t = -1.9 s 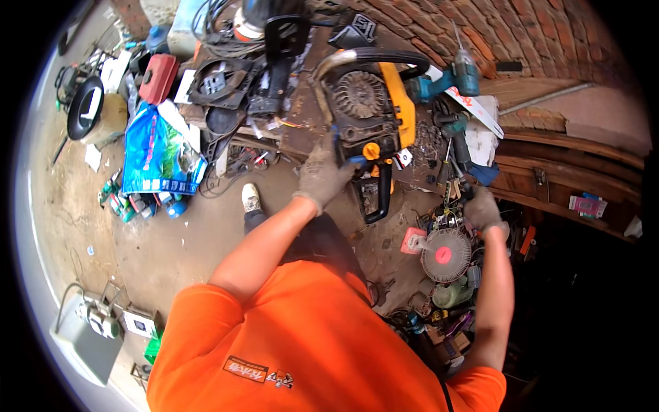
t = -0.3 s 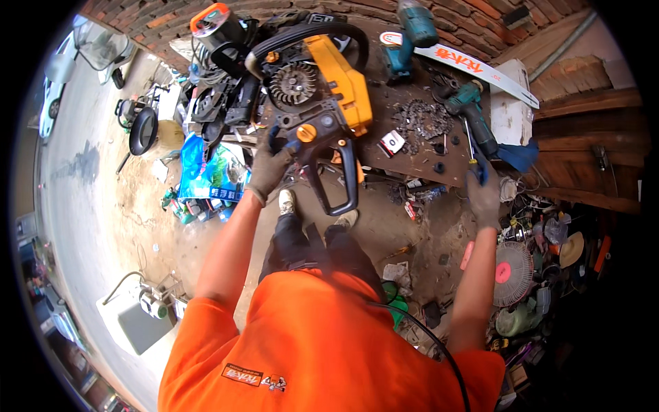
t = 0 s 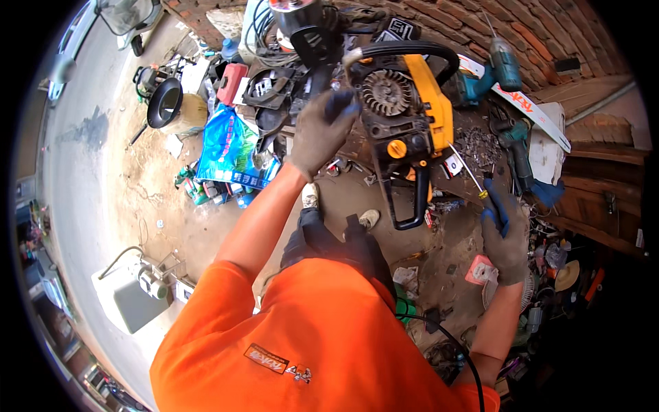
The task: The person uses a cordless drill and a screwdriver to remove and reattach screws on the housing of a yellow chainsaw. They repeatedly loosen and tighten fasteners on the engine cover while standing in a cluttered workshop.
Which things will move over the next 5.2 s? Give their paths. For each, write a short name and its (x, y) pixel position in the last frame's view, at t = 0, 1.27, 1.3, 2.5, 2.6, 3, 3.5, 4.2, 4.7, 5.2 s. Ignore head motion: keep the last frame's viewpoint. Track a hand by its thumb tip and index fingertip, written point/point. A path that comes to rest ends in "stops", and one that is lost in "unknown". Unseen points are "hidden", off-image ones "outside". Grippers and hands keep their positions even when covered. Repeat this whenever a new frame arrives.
screwdriver with black and yellow handle: (483, 193) (402, 124) (403, 122) (379, 135) (378, 150) (376, 175) (368, 187) (368, 204) (417, 233) (459, 237)
worn round black rubber mount: hidden hidden hidden hidden hidden hidden hidden (350, 121) (344, 171) hidden
left hand: (358, 100)/(348, 82) (410, 61)/(409, 43) (409, 61)/(409, 43) (409, 61)/(410, 44) (412, 61)/(412, 44) (408, 58)/(407, 41) (364, 140)/(385, 129) (343, 119)/(354, 109) (331, 177)/(343, 152) (287, 207)/(278, 203)
right hand: (491, 201)/(493, 174) (422, 127)/(429, 121) (420, 119)/(431, 117) (396, 147)/(401, 136) (389, 171)/(399, 147) (371, 192)/(391, 170) (355, 195)/(368, 185) (356, 210)/(360, 195) (406, 243)/(409, 225) (453, 246)/(458, 233)

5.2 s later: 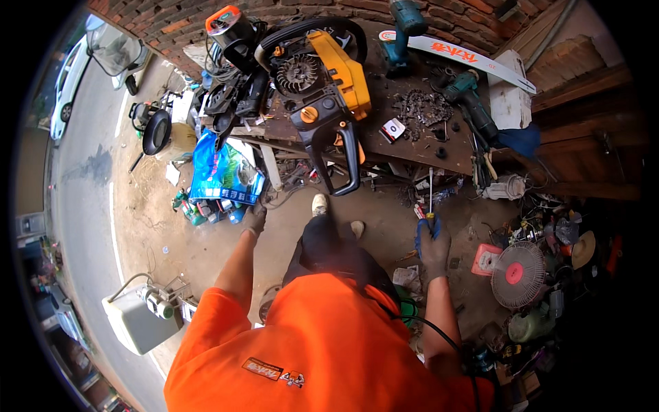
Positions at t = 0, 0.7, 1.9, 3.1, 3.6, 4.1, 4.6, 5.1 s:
screwdriver with black and yellow handle: (430, 214) (462, 141) hidden hidden (459, 146) stops
long-nose pliers with dark handles: hidden hidden hidden hidden (488, 174) (491, 164) (414, 63) (317, 102)
round black rubber mount: (440, 134) (440, 134) (303, 112) (316, 120) (298, 125) (304, 121) (315, 117) (313, 114)
left hand: (261, 209)/(255, 207) (256, 188)/(257, 184) (297, 128)/(299, 119) (310, 121)/(308, 121) (293, 120)/(292, 120) (296, 118)/(298, 117) (309, 116)/(309, 114) (309, 114)/(311, 113)
right hand: (422, 223)/(427, 209) (451, 148)/(461, 135) (304, 117)/(302, 93) (318, 107)/(330, 101) (485, 188)/(499, 183) (489, 182)/(502, 179) (442, 86)/(416, 77) (340, 110)/(347, 103)

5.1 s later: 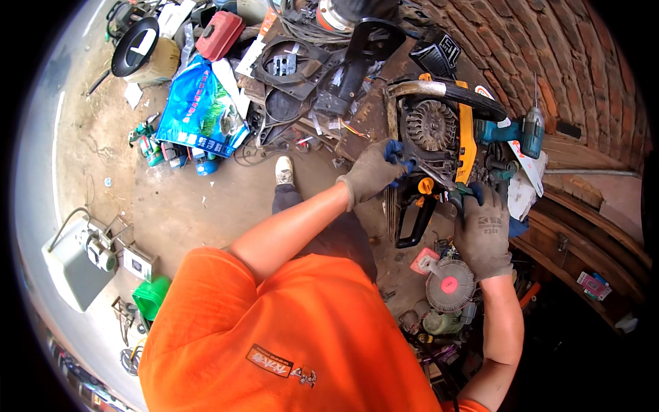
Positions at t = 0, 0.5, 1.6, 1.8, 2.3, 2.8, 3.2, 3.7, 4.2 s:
long-nose pliers with dark handles: (441, 179) (435, 173) (436, 183) (432, 180) (443, 173) (440, 172) (431, 172) (509, 209) (485, 231)
left hand: (411, 166)/(406, 158) (410, 168)/(408, 158) (410, 169)/(403, 160) (409, 167)/(399, 154) (411, 170)/(403, 154) (410, 169)/(403, 153) (412, 168)/(403, 153) (407, 156)/(393, 156) (381, 141)/(378, 139)
right hand: (462, 211)/(468, 205) (458, 203)/(462, 198) (459, 211)/(461, 208) (448, 212)/(453, 210) (467, 206)/(472, 199) (460, 192)/(464, 183) (447, 196)/(453, 189) (508, 242)/(509, 227) (474, 239)/(479, 236)

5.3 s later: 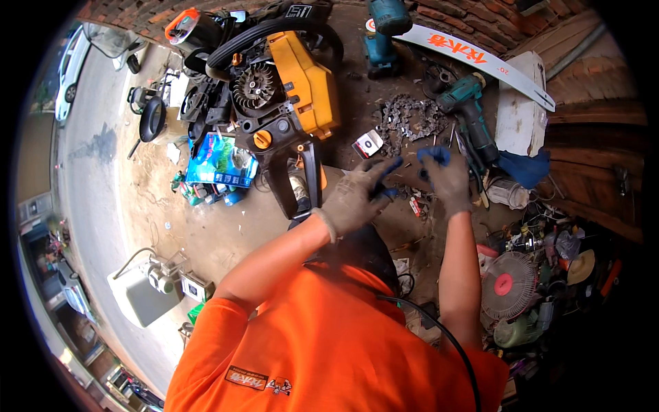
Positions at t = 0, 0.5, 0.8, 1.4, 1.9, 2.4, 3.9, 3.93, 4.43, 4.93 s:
small metal cup washer: hidden (386, 193) (382, 191) (378, 192) (378, 186) (379, 179) hidden hidden (293, 269) (279, 262)
small screw: hidden hidden hidden hidden hidden hidden hidden hidden (337, 226) (281, 249)
left hand: (391, 193)/(393, 174) (390, 201)/(392, 191) (383, 202)/(384, 188) (384, 197)/(381, 189) (380, 193)/(378, 180) (377, 183)/(376, 166) (270, 270)/(272, 267) (276, 269)/(277, 267) (294, 268)/(292, 267) (282, 263)/(275, 260)
right hand: (420, 158)/(421, 157) (424, 186)/(418, 185) (422, 147)/(424, 128) (421, 130)/(432, 123) (403, 136)/(411, 133) (416, 146)/(411, 142) (328, 236)/(331, 231) (326, 232)/(328, 226) (336, 228)/(335, 223) (281, 248)/(280, 245)

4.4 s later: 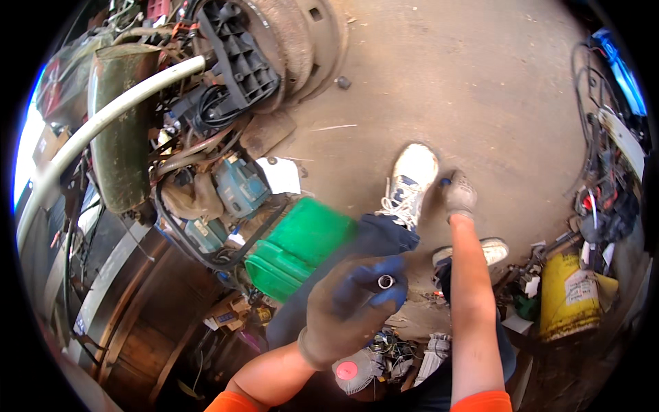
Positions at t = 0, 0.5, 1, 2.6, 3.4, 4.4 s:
small metal cup washer: (385, 281) outside hidden hidden hidden hidden
small screw: (445, 182) (495, 405) hidden hidden hidden hidden
left hand: (391, 290)/(390, 256) outside unknown
right hand: (441, 181)/(449, 177) outside/(511, 394) unknown

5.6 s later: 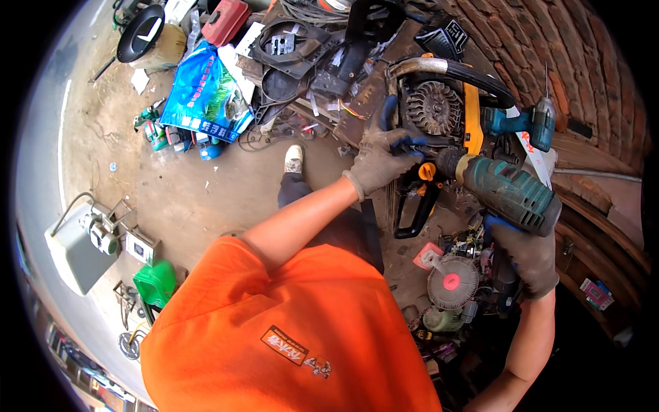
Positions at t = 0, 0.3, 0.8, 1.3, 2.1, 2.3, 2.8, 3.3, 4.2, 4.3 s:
yellow and black chainsaw: (438, 139) (439, 140) (440, 141) (441, 145) (442, 146) (440, 142) (411, 128) (383, 101) (360, 96) (360, 96)
dark green cordless drill: (505, 191) (499, 184) (491, 191) (488, 189) (478, 203) (478, 194) (555, 275) (509, 181) (505, 168) (507, 171)
left hand: (417, 161)/(418, 140) (414, 170)/(416, 124) (421, 175)/(408, 116) (422, 177)/(407, 118) (421, 175)/(407, 118) (419, 171)/(407, 115) (403, 135)/(389, 96) (376, 121)/(365, 96) (296, 195)/(293, 189) (291, 197)/(288, 191)
right hand: (491, 224)/(495, 195) (488, 217)/(490, 187) (484, 224)/(479, 195) (483, 223)/(489, 184) (478, 220)/(484, 183) (482, 215)/(487, 173) (533, 294)/(550, 270) (501, 189)/(522, 177) (497, 182)/(514, 173) (501, 186)/(516, 178)

